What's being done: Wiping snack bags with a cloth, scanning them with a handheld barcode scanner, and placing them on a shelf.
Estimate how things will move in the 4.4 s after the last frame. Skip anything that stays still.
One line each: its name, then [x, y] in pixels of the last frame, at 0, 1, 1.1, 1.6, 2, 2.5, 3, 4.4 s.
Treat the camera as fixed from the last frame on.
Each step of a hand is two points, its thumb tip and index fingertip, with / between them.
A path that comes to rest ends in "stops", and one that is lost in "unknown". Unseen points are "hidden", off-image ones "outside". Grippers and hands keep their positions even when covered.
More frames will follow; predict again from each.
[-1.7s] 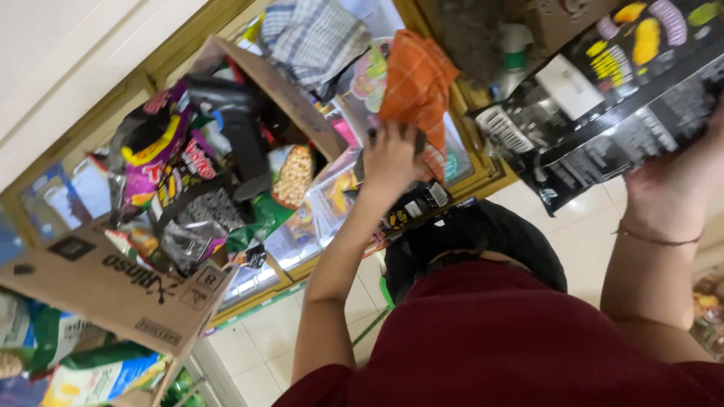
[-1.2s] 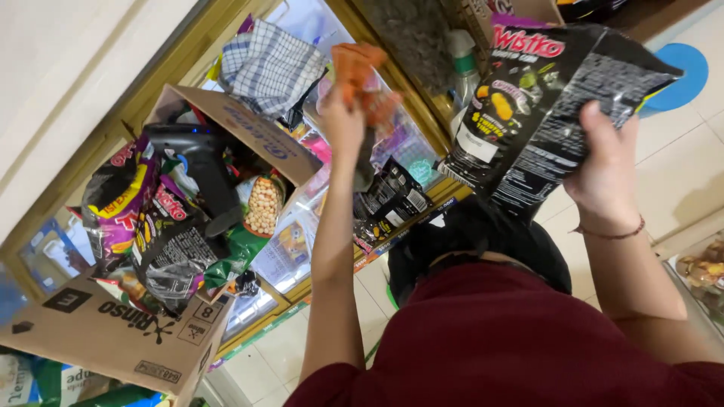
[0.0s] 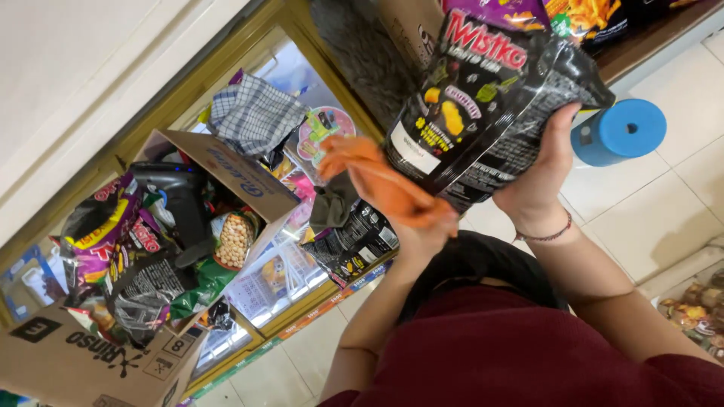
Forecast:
black handheld barcode scanner: [181, 201] [181, 201] [181, 201] [181, 201] [181, 201] [181, 201] [152, 180] [157, 216]
orange checked cloth: [385, 187] [372, 157] [388, 145] [359, 180] [316, 162] stops
purple and black Twistko snack bag: [492, 107] [458, 186] [472, 165] [461, 129] [401, 137] [340, 150] [304, 138] [339, 109]
left hand: [449, 200]/[370, 164] [414, 187]/[373, 141] [432, 170]/[379, 123] [396, 199]/[353, 161] [407, 213]/[397, 200] [250, 245]/[215, 222] [193, 203]/[134, 199] [300, 227]/[237, 190]
right hand: [573, 100]/[525, 67] [445, 188]/[445, 182] [450, 173]/[439, 157] [514, 110]/[472, 90] [448, 108]/[405, 100] [365, 157]/[342, 144] [310, 122]/[302, 112] [334, 128]/[355, 104]

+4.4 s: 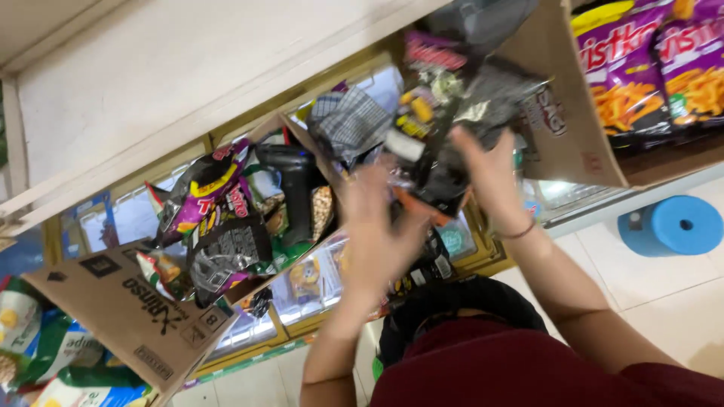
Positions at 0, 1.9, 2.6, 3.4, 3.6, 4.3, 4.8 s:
olive green cloth: hidden hidden hidden hidden [389, 201] [481, 187] [478, 208]
purple and black Twistko snack bag: [458, 119] outside hidden hidden hidden hidden hidden
purple and black Twistko snack bag: [622, 74] [622, 74] [648, 84] [655, 170] [612, 181] [518, 211] [560, 200]
left hand: [421, 207]/[382, 158] [540, 25]/outside [634, 76]/[635, 49] [414, 196]/[403, 171] [394, 217]/[390, 194] [414, 224]/[411, 184] [426, 216]/[434, 184]

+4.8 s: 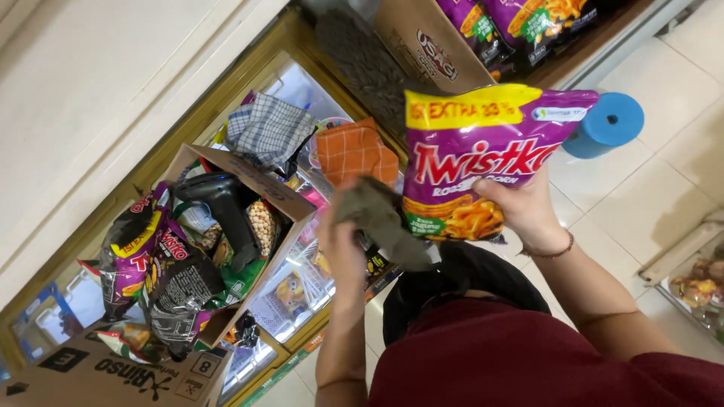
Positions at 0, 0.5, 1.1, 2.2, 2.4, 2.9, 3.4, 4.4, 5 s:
olive green cloth: [382, 220] [398, 210] [398, 198] [395, 222] [400, 162] [407, 235] [373, 234] [380, 213] [380, 161]
purple and black Twistko snack bag: [481, 164] [473, 184] [467, 196] [489, 187] [450, 192] [471, 152] [433, 167] [478, 156] [447, 191]
left hand: [359, 226]/[357, 189] [395, 229]/[403, 202] [418, 220]/[427, 192] [393, 247]/[378, 211] [440, 195]/[401, 146] [427, 259]/[439, 245] [402, 240]/[357, 214] [386, 223]/[379, 195] [409, 181]/[402, 148]
right hand: [473, 187]/[484, 140] [466, 206]/[479, 164] [464, 200]/[449, 152] [568, 179]/[537, 136] [463, 196]/[446, 163] [557, 136]/[502, 107] [495, 132]/[455, 117] [474, 180]/[481, 148] [459, 193]/[442, 176]

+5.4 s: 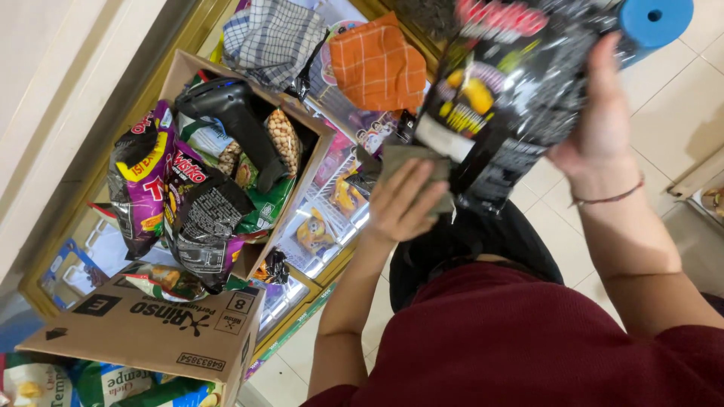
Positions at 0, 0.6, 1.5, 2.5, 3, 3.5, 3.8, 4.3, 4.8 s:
orange checked cloth: [377, 64] [377, 64] [371, 96] [525, 63] [495, 68] [429, 155] [423, 169] [499, 164] [497, 97]
olive green cloth: [416, 175] [473, 67] [346, 167] stops
purple and black Twistko snack bag: [509, 96] [496, 70] [544, 17] [455, 6] [541, 24] [554, 11] [518, 32] [489, 65] [511, 20]
left hand: [431, 198]/[439, 170] [494, 114]/[500, 68] [369, 114]/[328, 102] [535, 122]/[554, 88] [526, 125]/[482, 65] [416, 153]/[399, 120] [460, 164]/[394, 126] [509, 188]/[530, 168] [545, 151]/[496, 96]
right hand: [613, 41]/[542, 22] [508, 64]/[464, 47] outside [572, 31]/[512, 4] [611, 21]/[522, 17] outside outside [561, 51]/[506, 27] [544, 76]/[487, 67]

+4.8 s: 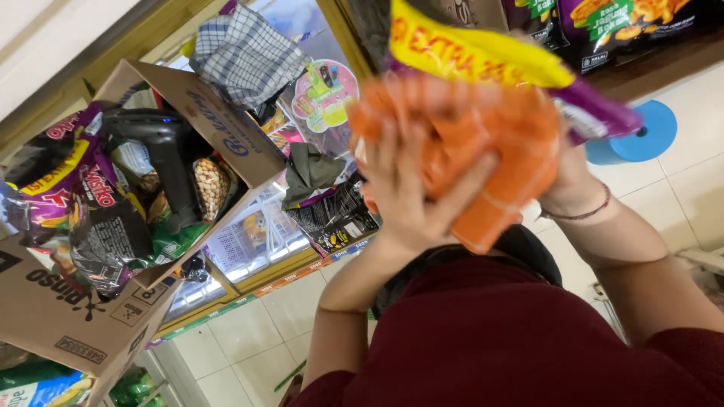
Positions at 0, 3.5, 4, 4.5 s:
orange checked cloth: [469, 147] [371, 98] stops
purple and black Twistko snack bag: [628, 23] outside [568, 33] [524, 102]
left hand: [499, 210]/[471, 146] outside unknown
right hand: [521, 140]/[477, 114] outside unknown

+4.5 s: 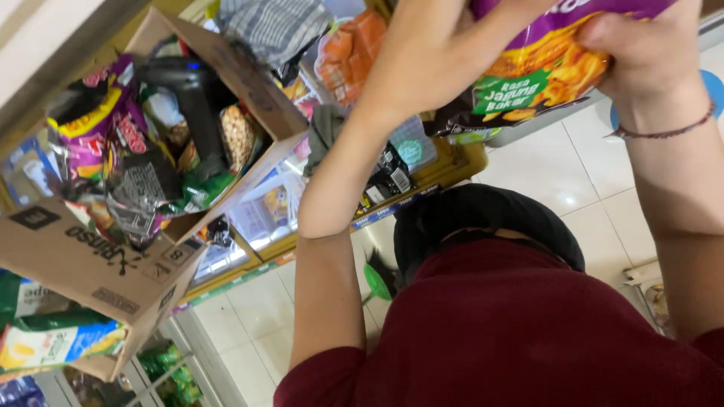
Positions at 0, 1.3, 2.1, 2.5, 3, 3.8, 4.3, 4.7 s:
olive green cloth: [326, 133] [356, 142] [408, 174] [321, 117] [421, 178] [539, 165] [442, 217] [541, 220]
purple and black Twistko snack bag: [543, 57] [428, 179] [439, 154] [442, 141] [566, 84] [588, 54] [542, 82] [576, 77]
right hand: [603, 33]/[594, 3] [447, 195]/[448, 130] [434, 174]/[425, 135] [505, 132]/[482, 105] [708, 38]/[608, 19] outside outside [628, 106]/[595, 52]

